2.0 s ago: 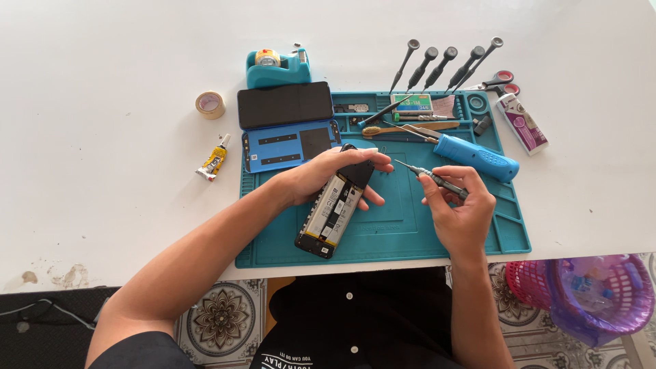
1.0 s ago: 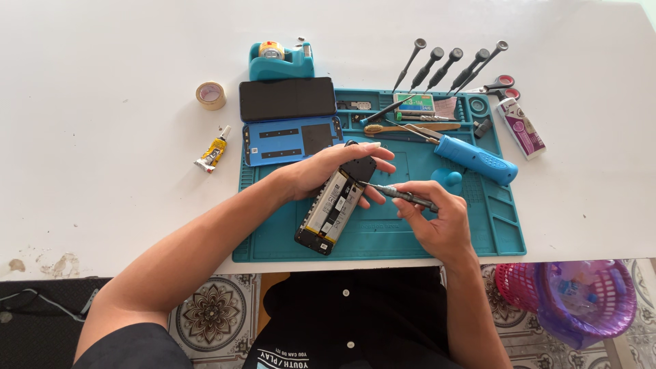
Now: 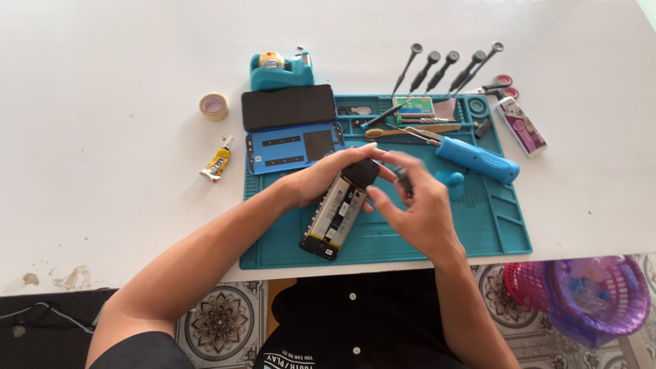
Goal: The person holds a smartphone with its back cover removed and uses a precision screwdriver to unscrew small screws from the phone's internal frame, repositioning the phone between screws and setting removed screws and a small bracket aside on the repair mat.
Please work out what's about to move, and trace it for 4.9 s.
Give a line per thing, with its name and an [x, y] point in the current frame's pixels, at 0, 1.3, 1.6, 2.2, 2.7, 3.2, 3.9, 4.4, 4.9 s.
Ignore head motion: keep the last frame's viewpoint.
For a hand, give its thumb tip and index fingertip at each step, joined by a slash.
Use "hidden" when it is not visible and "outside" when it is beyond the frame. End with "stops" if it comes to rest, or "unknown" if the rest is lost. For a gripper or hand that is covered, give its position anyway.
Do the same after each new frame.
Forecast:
opened smartphone with exposed battery: [338, 208] [347, 209] [345, 211] [339, 182] [345, 181] [326, 146] [327, 145] [328, 147] [335, 147]
gray metal precision screwdriver: [404, 181] [423, 195] [480, 204] [449, 223] [423, 175] [421, 170] [399, 210] [392, 213] [397, 208]
black plastic cover bracket: [362, 171] [395, 160] [446, 173] [421, 198] stops
left hand: [365, 147]/[390, 161] [382, 158]/[404, 183] [373, 156]/[401, 163] [335, 121]/[380, 123] [347, 122]/[391, 143] [316, 96]/[356, 89] [299, 97]/[351, 98] [302, 96]/[355, 101] [338, 122]/[365, 109]
right hand: [377, 190]/[390, 156] [406, 179]/[415, 164] [463, 191]/[467, 176] [434, 221]/[429, 203] [415, 179]/[412, 169] [419, 182]/[415, 156] [395, 211]/[395, 198] [384, 213]/[387, 206] [384, 215]/[388, 196]

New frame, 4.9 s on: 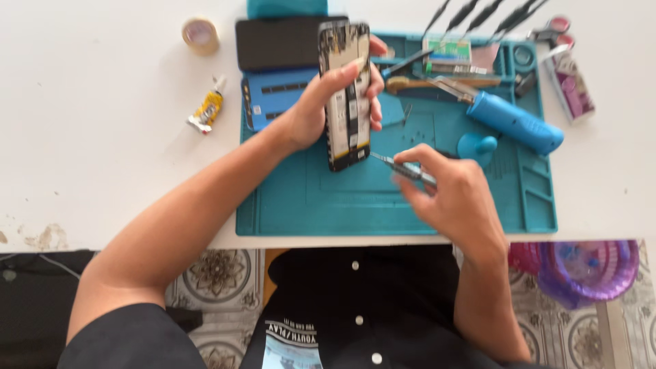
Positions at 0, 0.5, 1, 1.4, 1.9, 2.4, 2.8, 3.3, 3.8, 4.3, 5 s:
opened smartphone with exposed battery: [345, 97] [346, 99] [347, 99] [346, 99] [348, 99] [370, 91] [371, 90] [363, 93] [363, 95] [361, 95] [354, 97]
gray metal precision screwdriver: [409, 172] [407, 177] [409, 176] [410, 177] [410, 177] [431, 174] [428, 173] [430, 172] [422, 186] [431, 177] [414, 170]
left hand: [353, 66]/[385, 52] [351, 66]/[384, 54] [354, 65]/[385, 55] [353, 66]/[385, 55] [354, 66]/[384, 55] [388, 55]/[408, 50] [391, 51]/[408, 47] [377, 63]/[403, 48] [376, 63]/[401, 50] [375, 60]/[400, 52] [361, 61]/[397, 54]
right hand: [394, 179]/[400, 157] [398, 178]/[415, 152] [392, 184]/[426, 152] [399, 180]/[424, 153] [400, 180]/[422, 155] [420, 171]/[441, 150] [413, 178]/[443, 149] [421, 170]/[431, 162] [415, 189]/[401, 152] [427, 188]/[435, 137] [404, 170]/[406, 151]

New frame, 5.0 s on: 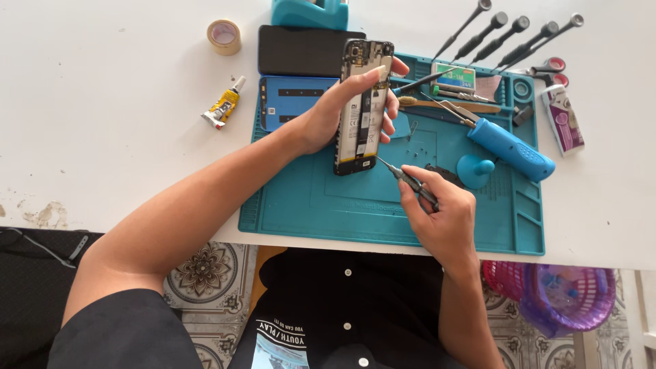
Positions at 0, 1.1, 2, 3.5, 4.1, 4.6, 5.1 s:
left hand: [374, 76]/[406, 73] [373, 77]/[401, 73] [372, 72]/[402, 70] [372, 75]/[403, 69] [376, 71]/[398, 106] [372, 73]/[397, 109] [377, 76]/[405, 72]
right hand: [403, 183]/[406, 166] [392, 185]/[390, 168] [395, 177]/[409, 167] [394, 172]/[411, 166] [404, 169]/[417, 168] [391, 187]/[418, 163] [396, 177]/[433, 148]

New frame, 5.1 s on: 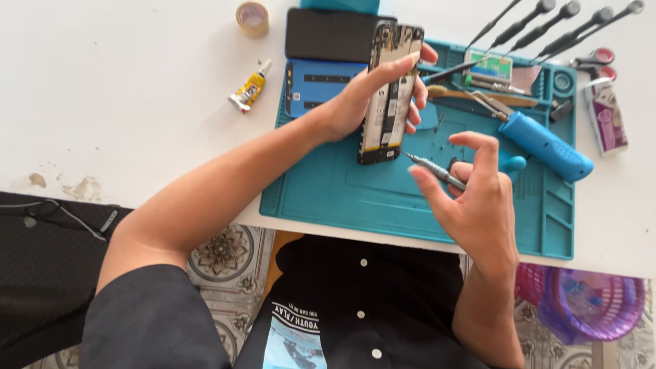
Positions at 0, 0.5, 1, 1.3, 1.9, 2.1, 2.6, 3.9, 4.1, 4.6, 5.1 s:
opened smartphone with exposed battery: [391, 95] [387, 97] [387, 96] [387, 97] [385, 97] [384, 96] [384, 100] [385, 91] [393, 73] [398, 48] [395, 59]
gray metal precision screwdriver: [438, 171] [431, 172] [431, 171] [431, 172] [440, 171] [447, 164] [430, 185] [527, 334] [562, 354] [584, 360] [578, 358]
left hand: [406, 64]/[434, 60] [401, 64]/[429, 60] [401, 66]/[431, 58] [401, 65]/[430, 58] [400, 64]/[429, 58] [399, 65]/[428, 59] [400, 65]/[428, 61] [395, 98]/[425, 63] [381, 200]/[437, 160] [375, 221]/[445, 192] [380, 220]/[454, 197]
right hand: [418, 169]/[459, 142] [413, 177]/[437, 156] [413, 179]/[443, 153] [418, 176]/[441, 154] [430, 170]/[438, 164] [438, 162]/[445, 157] [422, 185]/[418, 151] [379, 272]/[411, 253] [354, 145]/[382, 138] [290, 63]/[316, 45] [302, 30]/outside

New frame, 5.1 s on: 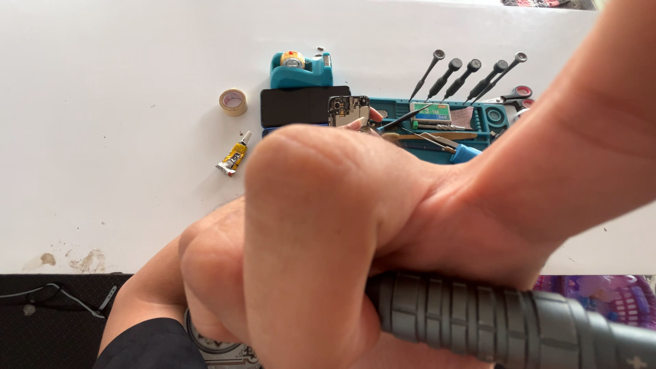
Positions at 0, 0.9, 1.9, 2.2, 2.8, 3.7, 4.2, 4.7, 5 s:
opened smartphone with exposed battery: [348, 117] [349, 142] [321, 114] [318, 115] [326, 114] [331, 113] [317, 115] stops
gray metal precision screwdriver: [502, 324] [391, 111] [369, 175] [368, 176] [369, 176] [373, 175] [360, 180] stops
left hand: [358, 251]/[423, 223] [332, 96]/[382, 105] [276, 72]/[341, 60] [271, 70]/[333, 62] [285, 70]/[341, 63] [300, 66]/[348, 62] [281, 69]/[333, 61] [289, 71]/[340, 67] [288, 71]/[335, 63]
right hand: [257, 111]/[272, 83] [373, 142]/[375, 118] [357, 186]/[353, 168] [353, 184]/[351, 170] [357, 182]/[361, 170] [358, 173]/[365, 169] [350, 189]/[351, 175] [347, 194]/[352, 180] [351, 190]/[357, 152]

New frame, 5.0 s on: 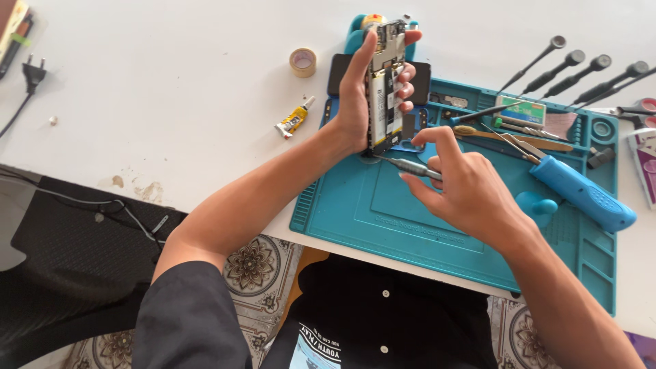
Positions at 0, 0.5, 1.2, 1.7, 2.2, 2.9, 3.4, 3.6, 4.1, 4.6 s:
opened smartphone with exposed battery: [386, 89] [392, 86] [393, 86] [393, 86] [394, 85] [394, 87] [395, 87] [396, 88] [396, 90] [400, 91]
gray metal precision screwdriver: [415, 168] [429, 166] stops
left hand: [366, 36]/[418, 35] [373, 32]/[424, 32] [374, 31]/[426, 31] [373, 32]/[425, 30] [375, 31]/[426, 29] [376, 32]/[428, 33] [378, 33]/[428, 35] [378, 34]/[429, 35] [379, 34]/[430, 38] [383, 38]/[433, 39]
right hand: [403, 176]/[420, 138] [411, 169]/[429, 164] [412, 172]/[437, 132] [417, 168]/[445, 126] [418, 176]/[443, 126] [416, 176]/[442, 126] [416, 172]/[441, 125] [413, 181]/[442, 128] [404, 191]/[446, 132] [412, 186]/[445, 131]

